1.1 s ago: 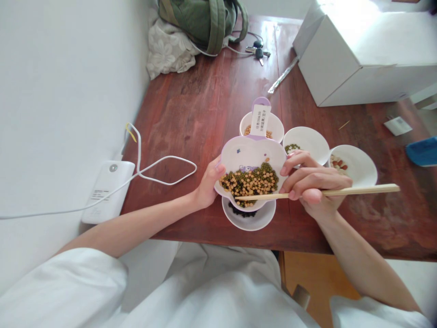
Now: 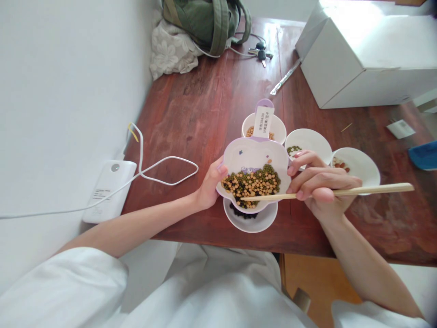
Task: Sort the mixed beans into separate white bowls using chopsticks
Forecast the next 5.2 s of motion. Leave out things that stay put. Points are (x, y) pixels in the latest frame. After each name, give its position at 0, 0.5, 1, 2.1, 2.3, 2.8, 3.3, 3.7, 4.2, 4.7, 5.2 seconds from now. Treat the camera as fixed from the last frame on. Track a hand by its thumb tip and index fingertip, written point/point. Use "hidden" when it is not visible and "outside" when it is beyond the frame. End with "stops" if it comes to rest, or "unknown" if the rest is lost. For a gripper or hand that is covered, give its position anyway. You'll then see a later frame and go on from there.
pair of wooden chopsticks: (326, 193) (326, 194) (327, 193) (334, 196) (333, 199) (335, 197) (334, 198) (335, 195) (334, 194) (330, 196) (328, 197)
left hand: (224, 164)/(243, 162) (223, 164)/(242, 162) (224, 163)/(243, 163) (223, 163)/(243, 160) (225, 164)/(244, 158) (226, 163)/(246, 155) (224, 164)/(244, 157) (225, 163)/(245, 154) (225, 163)/(246, 153) (225, 164)/(245, 155) (224, 164)/(242, 162)
right hand: (317, 202)/(298, 202) (315, 202)/(296, 203) (319, 204)/(299, 205) (320, 211)/(300, 207) (314, 212)/(297, 207) (331, 200)/(307, 205) (327, 212)/(302, 211) (317, 205)/(300, 204) (314, 196)/(300, 201) (309, 200)/(296, 203) (311, 204)/(296, 204)

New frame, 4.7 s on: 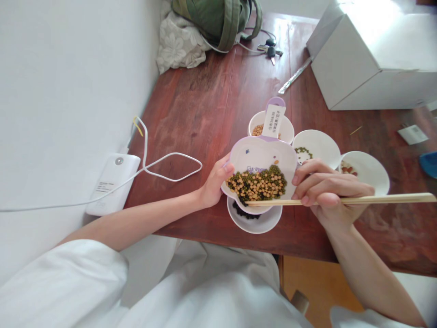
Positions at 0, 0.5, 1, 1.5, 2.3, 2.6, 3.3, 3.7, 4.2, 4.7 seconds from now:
pair of wooden chopsticks: (341, 200) (339, 202) (333, 203) (331, 200) (347, 196) (344, 201) (343, 200) (342, 197) (340, 196) (333, 190)
left hand: (231, 162)/(251, 155) (230, 163)/(248, 161) (231, 163)/(248, 163) (231, 162)/(250, 161) (231, 162)/(249, 159) (231, 162)/(249, 160) (229, 162)/(244, 164) stops
right hand: (319, 204)/(303, 206) (322, 208)/(303, 207) (315, 211)/(300, 208) (320, 210)/(300, 208) (347, 206)/(315, 205) (326, 211)/(306, 208) (324, 209)/(306, 208) (330, 207)/(308, 207) (348, 202)/(313, 205) (359, 184)/(318, 198)

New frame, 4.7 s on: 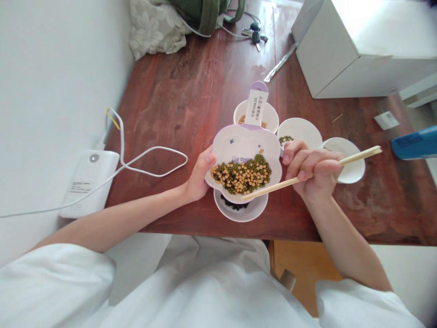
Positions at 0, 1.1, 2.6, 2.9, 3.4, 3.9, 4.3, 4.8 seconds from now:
pair of wooden chopsticks: (311, 175) (301, 175) (310, 167) (314, 183) stops
right hand: (334, 166)/(299, 184) (323, 164)/(294, 181) (333, 162)/(296, 179) (306, 191)/(284, 190) (295, 193)/(281, 193) (294, 190)/(280, 193) (297, 193)/(281, 195) (307, 192)/(285, 193)

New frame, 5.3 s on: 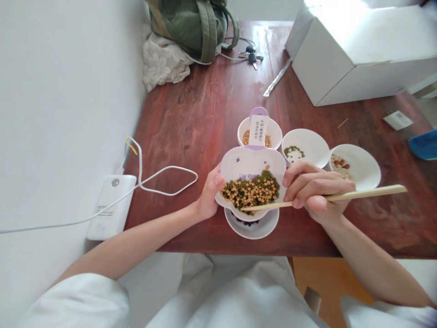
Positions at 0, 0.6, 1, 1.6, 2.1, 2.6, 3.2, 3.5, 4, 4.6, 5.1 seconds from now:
pair of wooden chopsticks: (324, 199) (327, 200) (322, 201) (323, 202) (324, 198) (348, 188) (354, 191) (352, 190) (345, 185) (329, 183) (316, 185)
left hand: (222, 173)/(235, 162) (220, 174)/(234, 170) (220, 175)/(233, 170) (219, 174)/(235, 165) (221, 174)/(238, 168) (221, 175)/(236, 169) (222, 173)/(237, 168) (222, 174)/(235, 169) (220, 174)/(238, 162) (219, 172)/(233, 172) (218, 172)/(232, 170)
right hand: (311, 212)/(294, 210) (313, 211)/(294, 209) (310, 213)/(291, 210) (319, 214)/(297, 211) (323, 208)/(299, 210) (358, 192)/(320, 199) (345, 193)/(318, 201) (332, 192)/(309, 200) (336, 182)/(311, 196) (322, 178)/(302, 194) (322, 177)/(299, 194)

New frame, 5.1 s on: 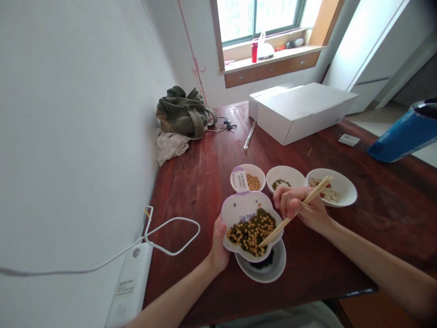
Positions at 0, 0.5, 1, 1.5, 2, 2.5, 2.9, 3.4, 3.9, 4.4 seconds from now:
pair of wooden chopsticks: (295, 211) (293, 213) (293, 214) (294, 214) (296, 214) (300, 213) (299, 215) (299, 216) (302, 215) (304, 217)
right hand: (292, 205)/(291, 222) (292, 208)/(291, 223) (295, 208)/(292, 223) (296, 207)/(293, 222) (295, 212)/(292, 226) (297, 215)/(293, 226) (297, 218)/(293, 229) (298, 223)/(292, 230) (296, 223)/(292, 229) (297, 225)/(296, 233)

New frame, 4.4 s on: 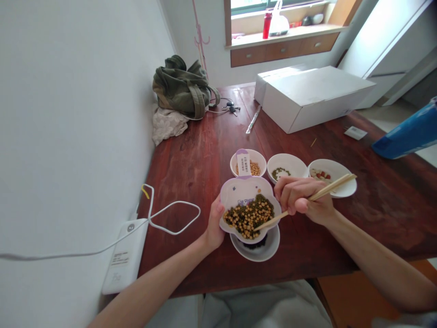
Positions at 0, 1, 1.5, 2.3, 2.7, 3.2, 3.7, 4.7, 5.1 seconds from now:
white and purple flower-shaped bowl of mixed beans: (249, 209) (250, 209) (249, 206) (244, 195) (245, 195) (239, 195) (237, 193) (242, 199) (244, 200)
pair of wooden chopsticks: (305, 203) (302, 200) (314, 197) (318, 225) (322, 244) (296, 209) (299, 192) (287, 194) (291, 195)
left hand: (221, 201)/(236, 194) (222, 202)/(238, 191) (220, 202)/(234, 191) (219, 199)/(227, 186) (222, 201)/(230, 189) (225, 199)/(230, 186) (214, 193)/(227, 184) (221, 202)/(235, 198) (221, 202)/(235, 191)
right hand: (298, 210)/(293, 218) (305, 205)/(295, 213) (313, 200)/(300, 209) unknown

